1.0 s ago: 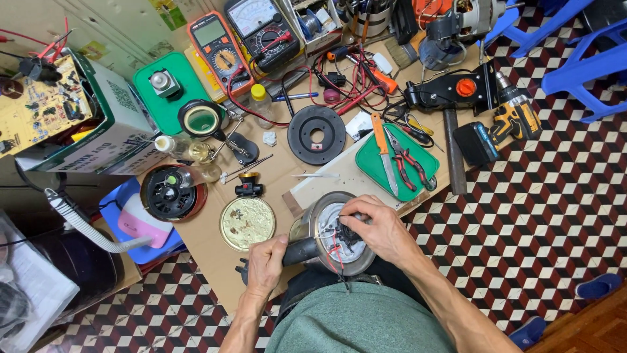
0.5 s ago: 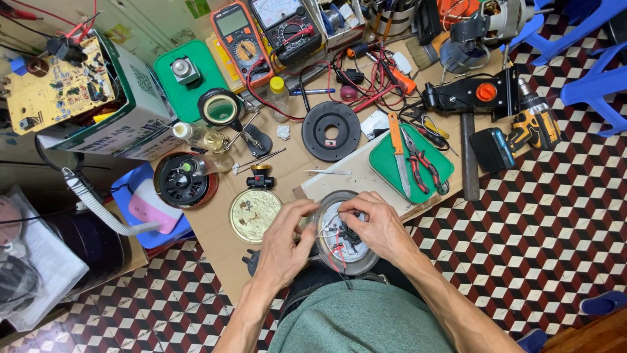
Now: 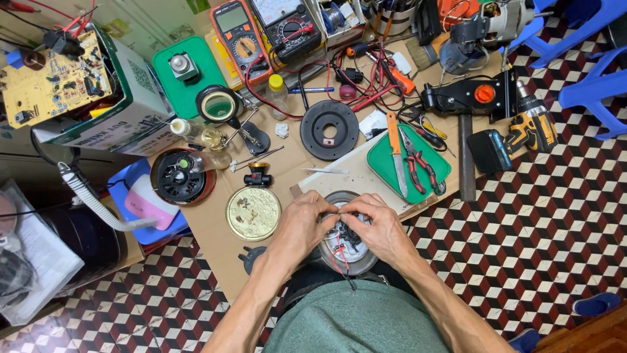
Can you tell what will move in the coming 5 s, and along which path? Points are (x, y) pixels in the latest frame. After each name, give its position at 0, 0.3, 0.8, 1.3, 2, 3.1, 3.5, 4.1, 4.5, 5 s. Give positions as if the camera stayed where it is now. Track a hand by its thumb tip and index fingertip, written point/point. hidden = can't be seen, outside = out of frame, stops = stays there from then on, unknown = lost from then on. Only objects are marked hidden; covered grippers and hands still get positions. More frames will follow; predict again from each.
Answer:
steel electric kettle with open base: (345, 234) (348, 236) (349, 236) (339, 234) (325, 234) (321, 237) (322, 239) (323, 237) stops
metal tweezers: (326, 171) (326, 171) (326, 171) (326, 171) (326, 171) (326, 171) (326, 171) (326, 171) (323, 167) (346, 162)
left hand: (335, 219)/(335, 208) (335, 218)/(332, 212) (333, 216)/(334, 209) (323, 221)/(326, 214) (302, 228)/(306, 219) (301, 220)/(301, 216) (302, 221)/(303, 217) (304, 221)/(303, 217) (304, 222)/(304, 217) (311, 218)/(308, 215)
right hand: (344, 220)/(343, 212) (346, 221)/(344, 211) (347, 228)/(350, 215) (339, 234)/(345, 216) (321, 238)/(326, 216) (322, 242)/(315, 218) (322, 237)/(315, 227) (323, 229)/(314, 225) (337, 174)/(335, 165) (349, 180)/(349, 167)

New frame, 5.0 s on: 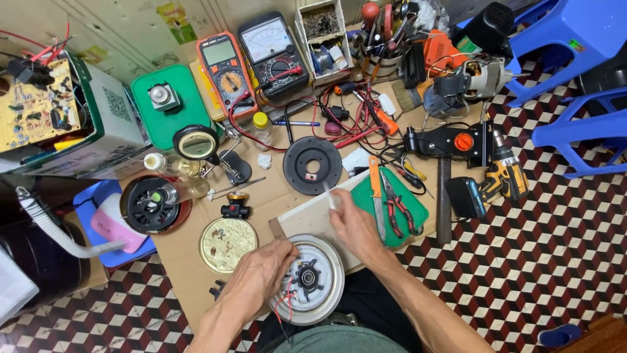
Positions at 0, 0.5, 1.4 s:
metal tweezers: (329, 196) (368, 218) (316, 234)
left hand: (290, 259)/(287, 255) (287, 252)/(286, 246) (281, 258)/(287, 241)
right hand: (332, 213)/(332, 199) (369, 220)/(357, 223) (314, 232)/(311, 232)

